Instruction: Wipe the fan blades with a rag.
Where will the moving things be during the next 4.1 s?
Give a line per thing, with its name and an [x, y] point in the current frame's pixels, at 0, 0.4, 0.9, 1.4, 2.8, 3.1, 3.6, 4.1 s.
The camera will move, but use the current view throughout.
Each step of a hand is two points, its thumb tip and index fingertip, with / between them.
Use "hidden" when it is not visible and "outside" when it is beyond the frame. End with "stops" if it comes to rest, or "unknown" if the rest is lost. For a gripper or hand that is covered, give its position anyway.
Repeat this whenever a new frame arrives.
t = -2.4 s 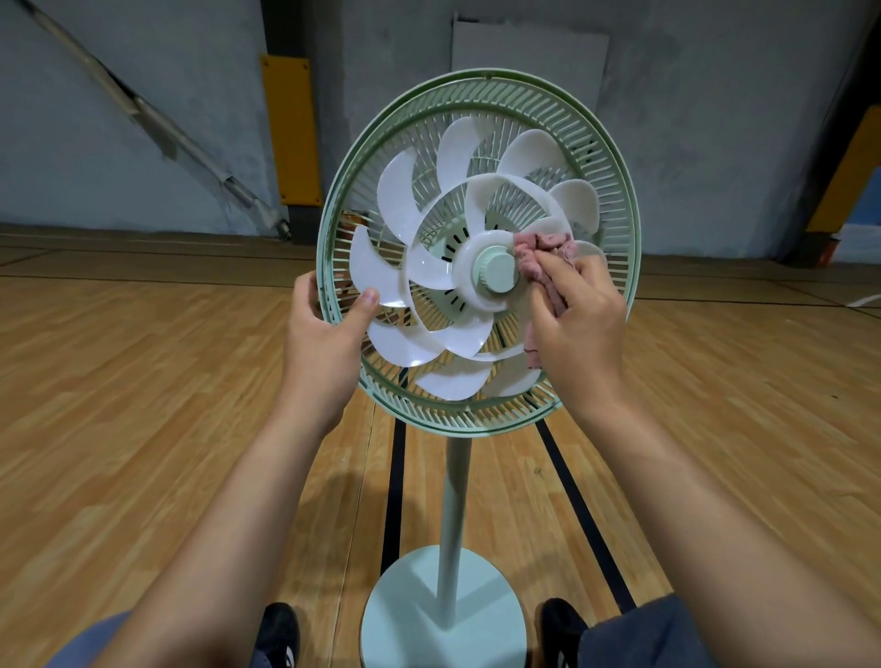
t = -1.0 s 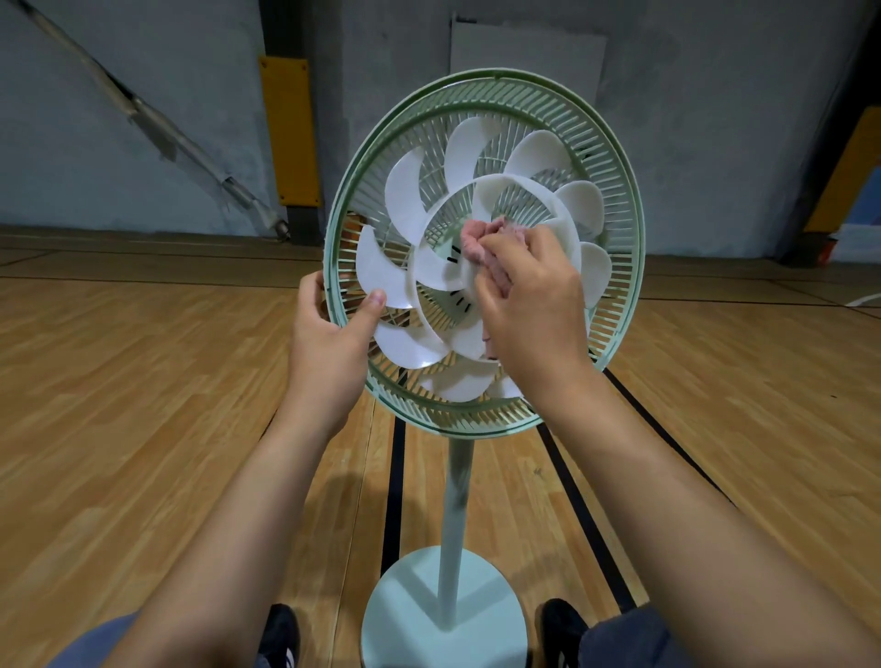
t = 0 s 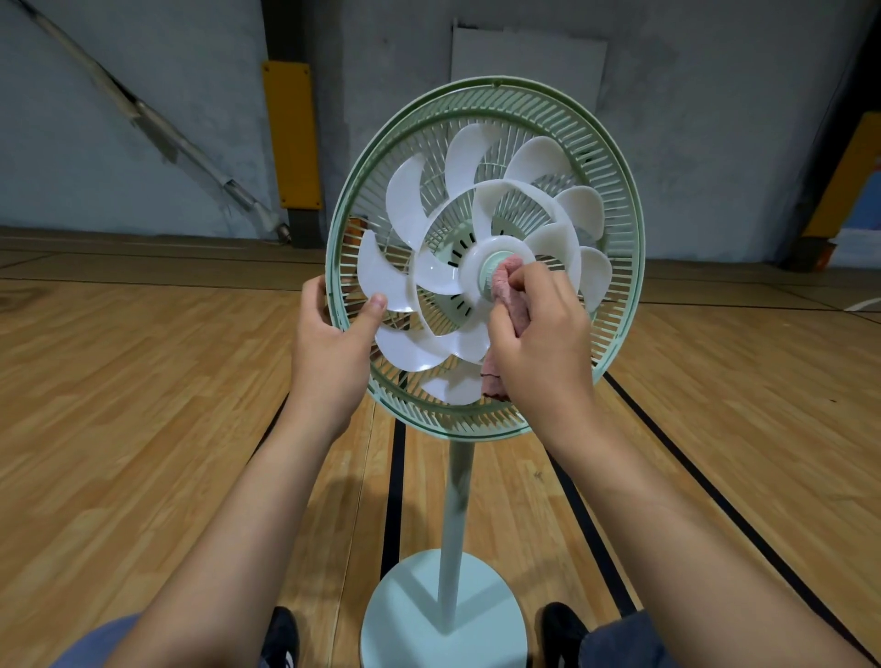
pink rag: [507, 306] [524, 281] [499, 311] [527, 283] [506, 500] [496, 517] [494, 524] [617, 505]
left hand: [378, 295]/[357, 276] [382, 295]/[359, 275] [378, 296]/[357, 279] [381, 296]/[359, 279] [478, 469]/[477, 479] [472, 484]/[471, 488] [467, 477]/[472, 481] [591, 500]/[589, 485]
right hand: [507, 304]/[509, 295] [523, 282]/[526, 273] [499, 315]/[501, 300] [528, 287]/[531, 281] [509, 491]/[512, 489] [492, 516]/[516, 498] [495, 554]/[501, 549] [632, 521]/[628, 511]

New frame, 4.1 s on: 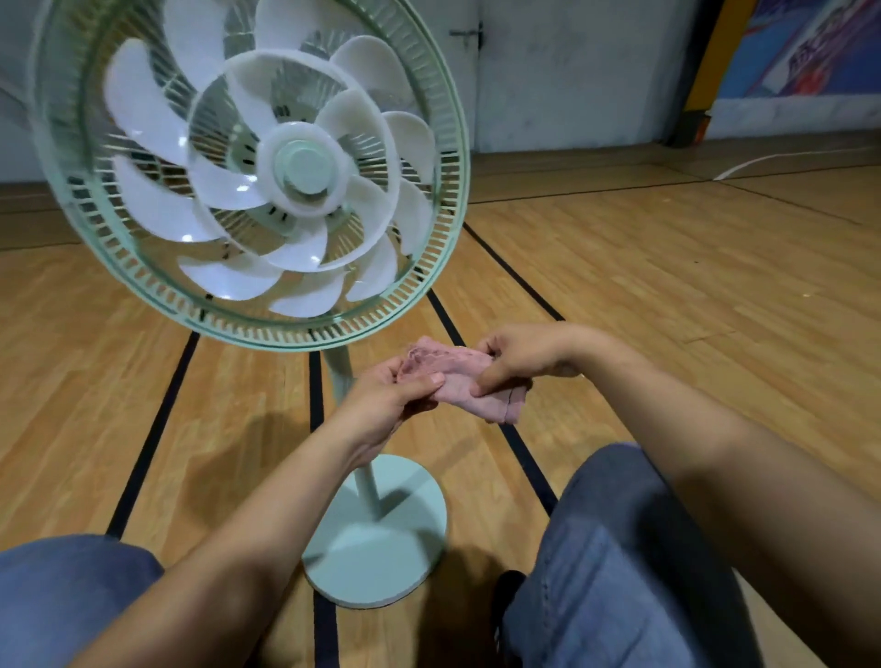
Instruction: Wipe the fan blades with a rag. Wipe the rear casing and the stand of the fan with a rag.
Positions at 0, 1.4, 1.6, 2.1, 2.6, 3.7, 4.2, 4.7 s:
pink rag: [464, 381] [593, 515] [598, 533] [602, 557] hidden hidden hidden hidden
left hand: [440, 383]/[441, 371] [560, 503]/[569, 507] [566, 524]/[569, 528] [556, 533]/[549, 530] [509, 484]/[506, 482] [258, 357]/[265, 350] unknown
right hand: [474, 392]/[474, 385] [628, 526]/[625, 517] [632, 549]/[629, 537] [634, 561]/[641, 543] [594, 503]/[596, 485] [361, 365]/[366, 365] unknown

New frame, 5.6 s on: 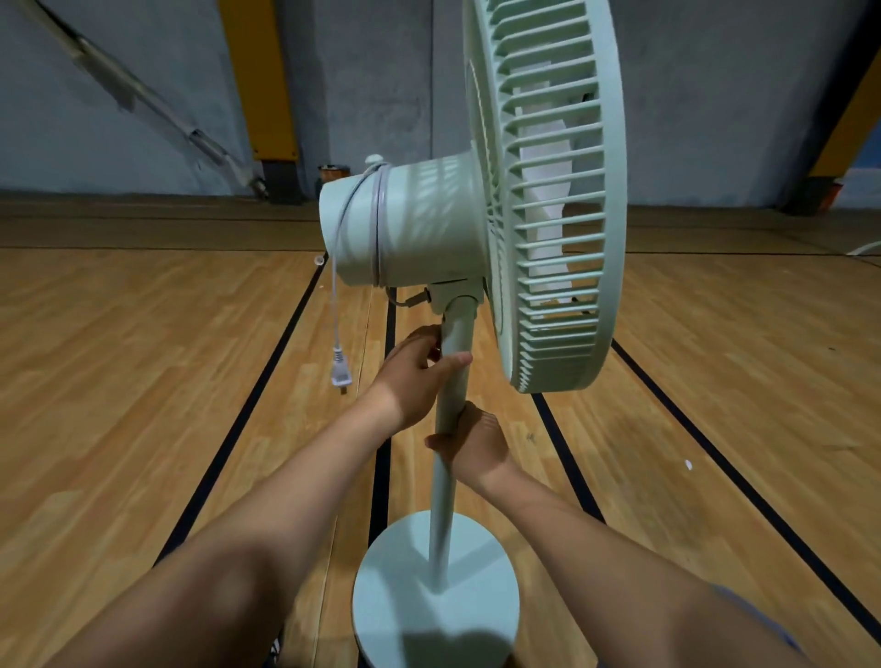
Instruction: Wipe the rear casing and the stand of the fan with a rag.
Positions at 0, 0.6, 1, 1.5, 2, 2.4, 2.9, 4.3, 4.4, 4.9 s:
mint green pedestal fan: [461, 248] [451, 250] [440, 251] [453, 250] [447, 251] [439, 248] stops
gray power cord with plug: [339, 262] [339, 262] [339, 262] [339, 262] [339, 262] [339, 262] [520, 281] [375, 419] [380, 431] [498, 383]
left hand: [466, 351]/[460, 345] [470, 350]/[455, 328] [455, 345]/[447, 330] [465, 337]/[453, 326] [462, 333]/[445, 321] [422, 351]/[422, 327] [388, 377]/[393, 360] [363, 370]/[378, 389] [373, 389]/[384, 409] [436, 455]/[446, 492]
right hand: [425, 438]/[448, 419] [428, 444]/[436, 408] [423, 445]/[425, 434] [444, 432]/[437, 414] [441, 429]/[436, 413] [488, 396]/[480, 405] [533, 364]/[490, 376] [525, 444]/[510, 439] [517, 466]/[506, 463] [499, 374]/[478, 380]

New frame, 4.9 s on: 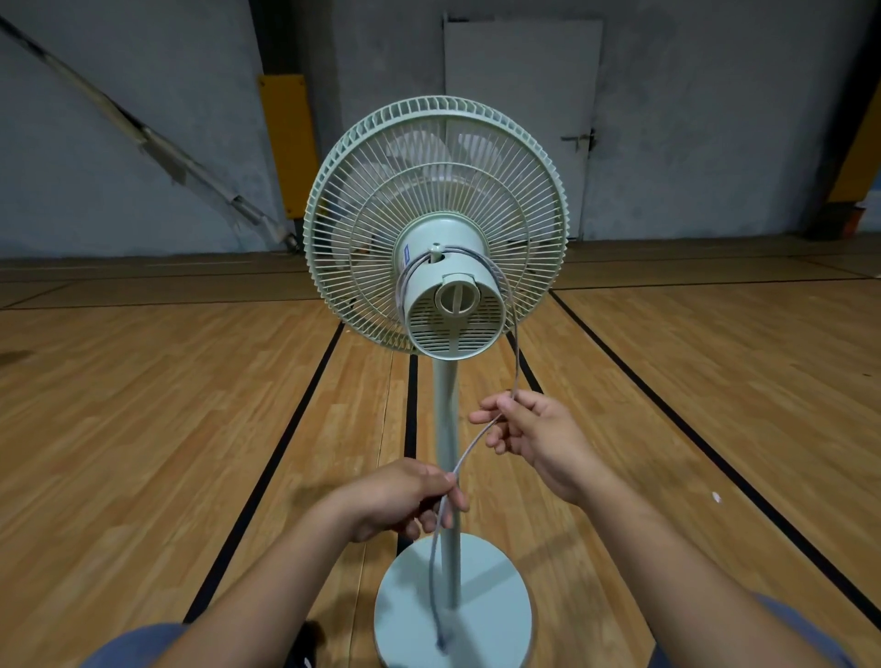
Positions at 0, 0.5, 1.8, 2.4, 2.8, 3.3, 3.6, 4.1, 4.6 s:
gray power cord with plug: [504, 410] [525, 351] [426, 440] [551, 350] [511, 373] [434, 547] [477, 582] [558, 598] [558, 598]
left hand: [450, 473]/[460, 506] [414, 407]/[442, 443] [423, 450]/[422, 461] [434, 476]/[438, 495] [382, 392]/[431, 436] [423, 432]/[436, 451] [437, 465]/[446, 483] [453, 460]/[435, 459] [547, 477]/[553, 477]
right hand: [502, 401]/[484, 407] [525, 338]/[505, 345] [482, 458]/[484, 484] [546, 340]/[527, 342] [505, 357]/[490, 367] [524, 520]/[510, 524] [536, 543]/[514, 543] [521, 483]/[515, 483] [601, 442]/[589, 428]

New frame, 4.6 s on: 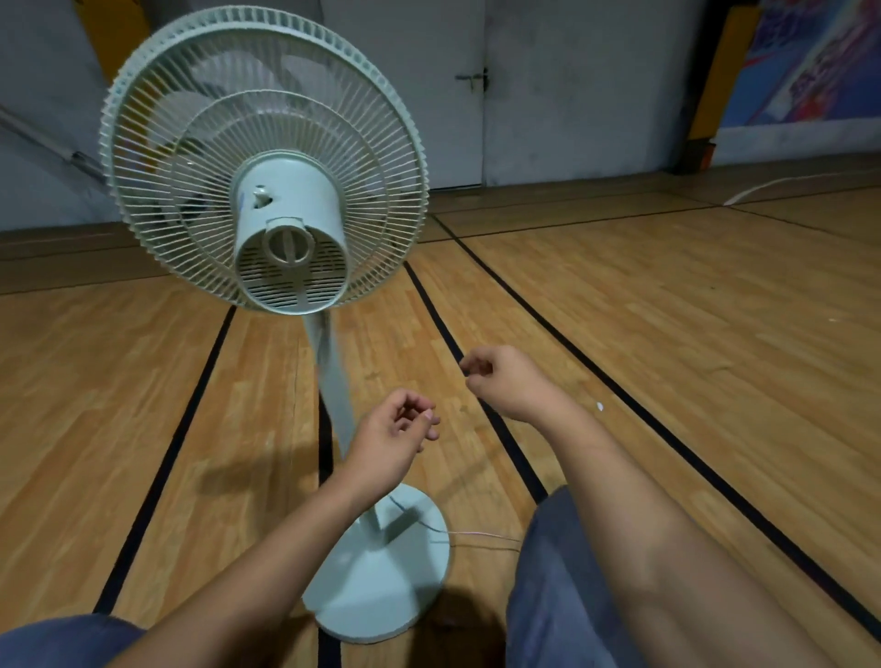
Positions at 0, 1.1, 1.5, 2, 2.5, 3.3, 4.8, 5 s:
pink rag: hidden [643, 606] [626, 608] [626, 614] [622, 603] [517, 447] [321, 344] [303, 352]
gray power cord with plug: [461, 533] [461, 533] [461, 533] [461, 533] [461, 533] [461, 533] [375, 474] [367, 484]
left hand: [424, 415]/[428, 414] [573, 539]/[574, 537] [589, 590]/[589, 597] [601, 613]/[598, 617] [594, 589]/[587, 596] [485, 452]/[483, 438] [338, 427]/[356, 445] [340, 433]/[356, 453]
right hand: [471, 374]/[461, 363] [653, 550]/[643, 541] [657, 605]/[652, 606] [660, 641]/[649, 633] [652, 632]/[661, 618] [530, 450]/[540, 450] [343, 318]/[321, 312] [325, 344]/[317, 325]

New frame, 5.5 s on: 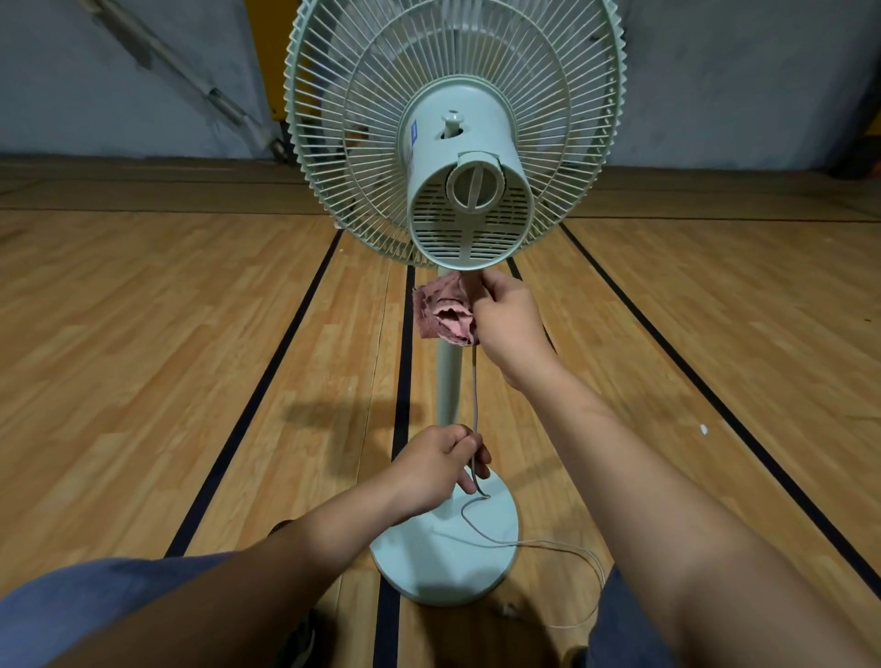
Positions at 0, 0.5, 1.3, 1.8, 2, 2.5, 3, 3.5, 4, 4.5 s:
pink rag: [446, 309] [448, 381] [439, 349] [449, 318] [448, 366] [459, 429] [474, 461] [504, 463] [484, 457] [476, 466]
gray power cord with plug: [476, 475] [469, 493] [464, 495] [476, 498] [467, 497] [460, 485] [473, 499] [481, 415] [495, 496] [463, 412]
left hand: [472, 431]/[483, 462] [461, 454]/[477, 481] [456, 477]/[471, 502] [467, 485]/[484, 512] [461, 485]/[471, 495] [457, 372]/[458, 369] [447, 364]/[442, 387] [400, 338]/[403, 346] [474, 405]/[467, 421] [432, 362]/[424, 379]
right hand: [476, 289]/[453, 276] [464, 357]/[455, 372] [463, 317]/[449, 335] [477, 294]/[462, 293] [469, 337]/[457, 351] [466, 403]/[461, 416] [482, 436]/[490, 456] [507, 436]/[511, 452] [485, 428]/[494, 452] [480, 435]/[491, 459]

